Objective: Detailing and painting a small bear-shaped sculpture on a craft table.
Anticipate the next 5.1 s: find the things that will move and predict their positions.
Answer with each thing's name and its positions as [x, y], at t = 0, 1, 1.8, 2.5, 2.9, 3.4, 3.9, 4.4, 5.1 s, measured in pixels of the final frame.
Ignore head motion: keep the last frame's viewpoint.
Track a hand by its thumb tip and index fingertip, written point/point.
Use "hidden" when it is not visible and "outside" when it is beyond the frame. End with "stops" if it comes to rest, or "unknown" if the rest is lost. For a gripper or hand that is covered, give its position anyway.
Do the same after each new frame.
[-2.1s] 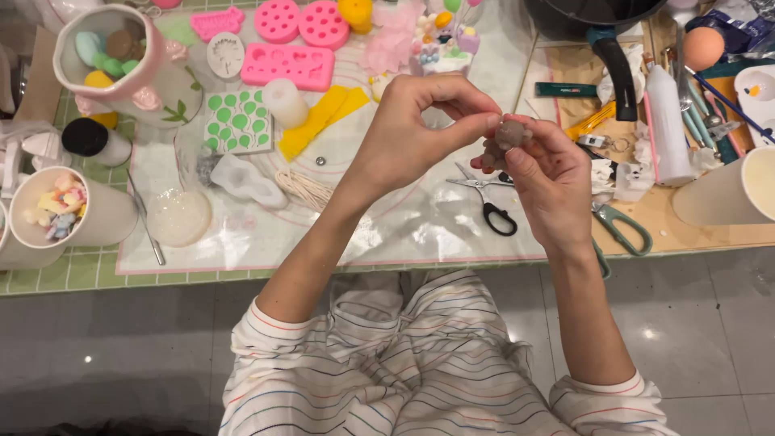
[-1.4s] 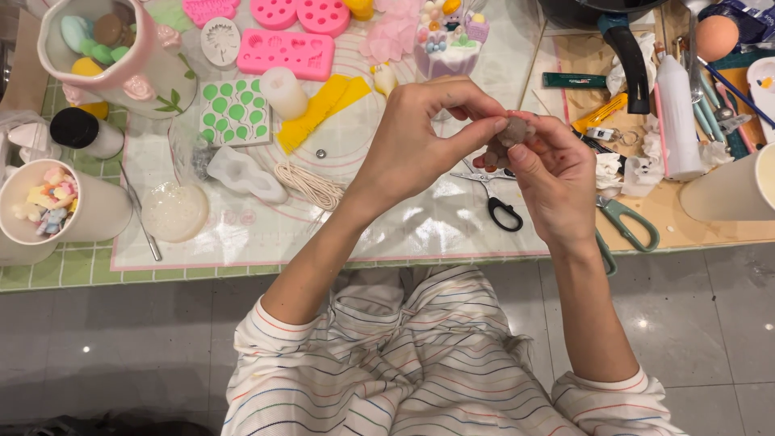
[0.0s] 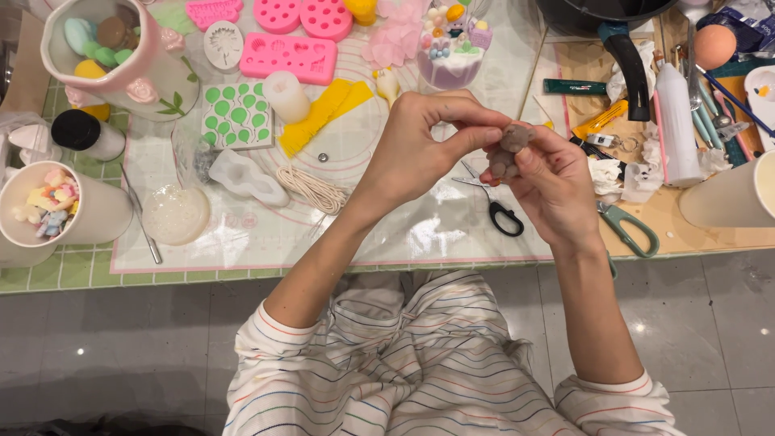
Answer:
small brown bear figurine: [507, 150] [503, 167] [502, 153] [491, 155] [494, 151] [497, 160] [497, 169] [585, 148] [631, 167]
left hand: [494, 137]/[503, 122] [487, 151]/[502, 138] [480, 140]/[493, 120] [464, 171]/[458, 168] [487, 177]/[484, 149] [449, 137]/[462, 132] [486, 149]/[494, 134] [519, 122]/[551, 94] [584, 28]/[590, 16]
right hand: [525, 148]/[503, 130] [520, 163]/[497, 148] [512, 160]/[504, 131] [509, 153]/[493, 131] [503, 157]/[490, 132] [521, 154]/[489, 140] [519, 156]/[488, 153] [609, 145]/[578, 126] [654, 166]/[629, 143]

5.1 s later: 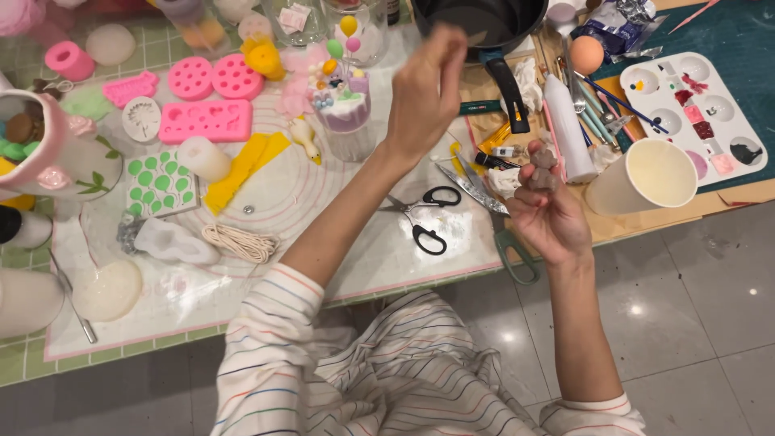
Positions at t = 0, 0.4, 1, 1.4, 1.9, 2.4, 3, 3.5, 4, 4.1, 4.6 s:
small brown bear figurine: [542, 168] [540, 173] [539, 164] [532, 175] [532, 181] [533, 185] [529, 187] [528, 190] [525, 193] stops
long wooden skewer: hidden hidden [433, 47] [417, 111] [419, 122] [419, 123] [411, 120] [407, 119] [399, 121] stops
left hand: [462, 56]/[464, 45] outside [434, 43]/[448, 46] [399, 100]/[417, 111] [399, 111]/[418, 117] [399, 113]/[416, 118] [395, 109]/[411, 114] [393, 109]/[409, 116] [388, 111]/[404, 123] [386, 110]/[403, 123] [379, 116]/[395, 123]
right hand: [561, 165]/[536, 147] [555, 175]/[528, 157] [558, 162]/[523, 150] [547, 168]/[509, 162] [544, 172]/[502, 167] [545, 176]/[503, 170] [546, 177]/[505, 170] [545, 180]/[507, 171] [544, 185]/[505, 173] stops

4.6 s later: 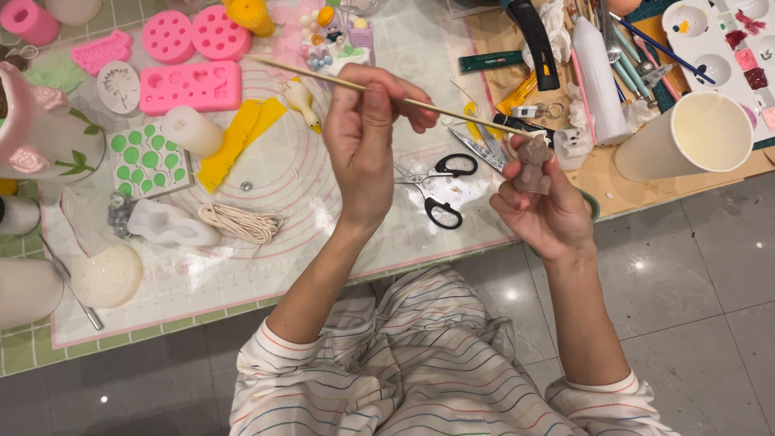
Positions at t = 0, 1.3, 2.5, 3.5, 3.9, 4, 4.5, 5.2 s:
small brown bear figurine: [533, 165] [520, 163] [543, 172] [531, 161] [517, 159] [518, 160] [519, 155] [525, 160]
long wooden skewer: [392, 97] [388, 186] [359, 172] [509, 159] [463, 147] [470, 147] [449, 144] [452, 146]
left hand: [373, 88]/[392, 95] [409, 182]/[416, 169] [389, 172]/[402, 156] [510, 186]/[523, 154] [479, 167]/[489, 164] [481, 169]/[491, 164] [465, 164]/[490, 159] [457, 165]/[486, 170]
right hand: [557, 160]/[517, 143] [539, 161]/[531, 133] [562, 168]/[533, 153] [546, 174]/[534, 144] [535, 166]/[526, 133] [534, 166]/[527, 132] [532, 165]/[531, 128] [523, 176]/[541, 145]

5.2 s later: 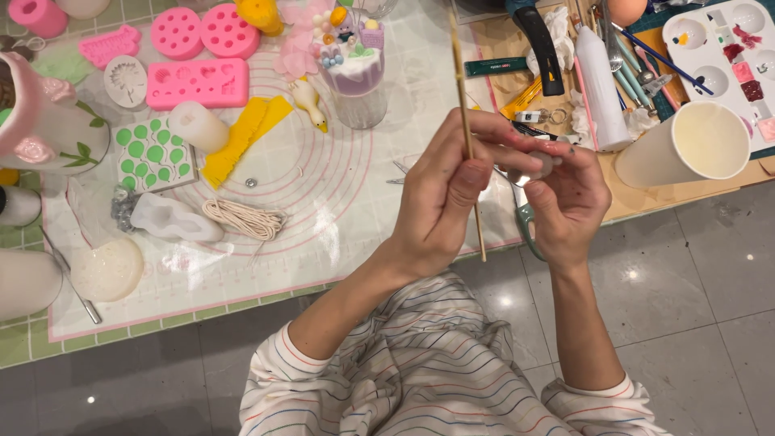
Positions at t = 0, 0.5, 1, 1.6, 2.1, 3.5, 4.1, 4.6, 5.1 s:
small brown bear figurine: [538, 163] [531, 167] [525, 168] [511, 167] [509, 163] [532, 172] [528, 181] [543, 181] [544, 179]
long wooden skewer: [469, 145] [471, 144] [472, 140] [464, 131] [460, 130] hidden hidden hidden [401, 137]
left hand: [475, 164]/[501, 170] [481, 169]/[507, 159] [478, 164]/[506, 152] [469, 148]/[503, 149] [468, 143]/[494, 141] outside outside outside [410, 133]/[416, 137]
right hand: [532, 180]/[551, 150] [527, 182]/[546, 149] [522, 180]/[539, 150] [517, 177]/[525, 144] [521, 168]/[517, 135] [556, 169]/[536, 143] [544, 177]/[527, 158] [557, 182]/[553, 154] [560, 178]/[550, 153]

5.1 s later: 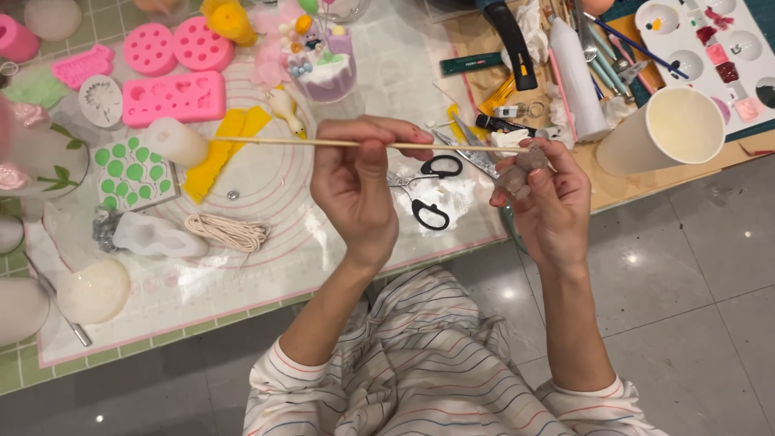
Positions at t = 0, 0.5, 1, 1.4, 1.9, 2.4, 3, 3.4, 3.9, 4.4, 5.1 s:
small brown bear figurine: [522, 172] [519, 173] [520, 173] [516, 172] [517, 171] [512, 171] [513, 168] [505, 157] [491, 168] [488, 166] [485, 159]
long wooden skewer: [367, 144] [378, 159] [378, 161] [369, 162] [371, 162] [372, 164] [313, 153] [466, 115] [453, 126] [450, 120] [445, 84]
left hand: [374, 141]/[384, 143] [377, 155]/[387, 151] [381, 159]/[389, 153] [375, 158]/[382, 152] [376, 158]/[383, 152] [382, 161]/[393, 153] [331, 147]/[349, 148] [501, 177]/[491, 133] [489, 185]/[489, 147] [475, 175]/[481, 142] [451, 97]/[447, 66]
right hand: [538, 170]/[526, 146] [541, 170]/[522, 148] [541, 171]/[522, 150] [537, 170]/[522, 148] [535, 171]/[522, 147] [531, 173]/[520, 148] [528, 172]/[521, 137] [506, 173]/[516, 140] [494, 181]/[508, 152] [490, 180]/[503, 146] [491, 163]/[484, 131]

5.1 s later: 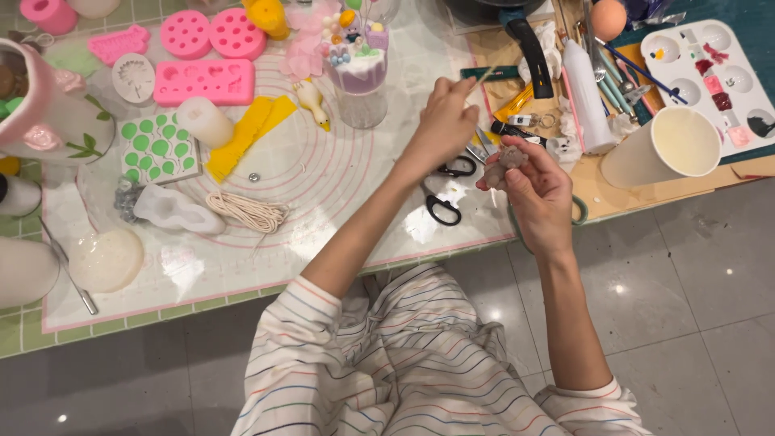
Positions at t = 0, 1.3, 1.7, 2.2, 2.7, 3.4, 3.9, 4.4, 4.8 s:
small brown bear figurine: [504, 166] [368, 168] [353, 178] [341, 168] [347, 167] [353, 165] [357, 171] [361, 179] [363, 181]
long wooden skewer: [467, 96] [412, 125] stops
left hand: [473, 108]/[472, 79] [348, 180]/[346, 162] [340, 166]/[342, 162] [338, 168]/[324, 154] [346, 171]/[331, 150] [347, 173]/[337, 152] [349, 177]/[344, 153] [344, 173]/[347, 165] [346, 173]/[351, 166]
right hand: [510, 170]/[505, 140] [375, 175]/[370, 146] [370, 169]/[351, 154] [360, 178]/[353, 146] [367, 178]/[364, 175] [375, 179]/[371, 176] [375, 176]/[364, 158] [374, 179]/[360, 165] [373, 180]/[359, 167]

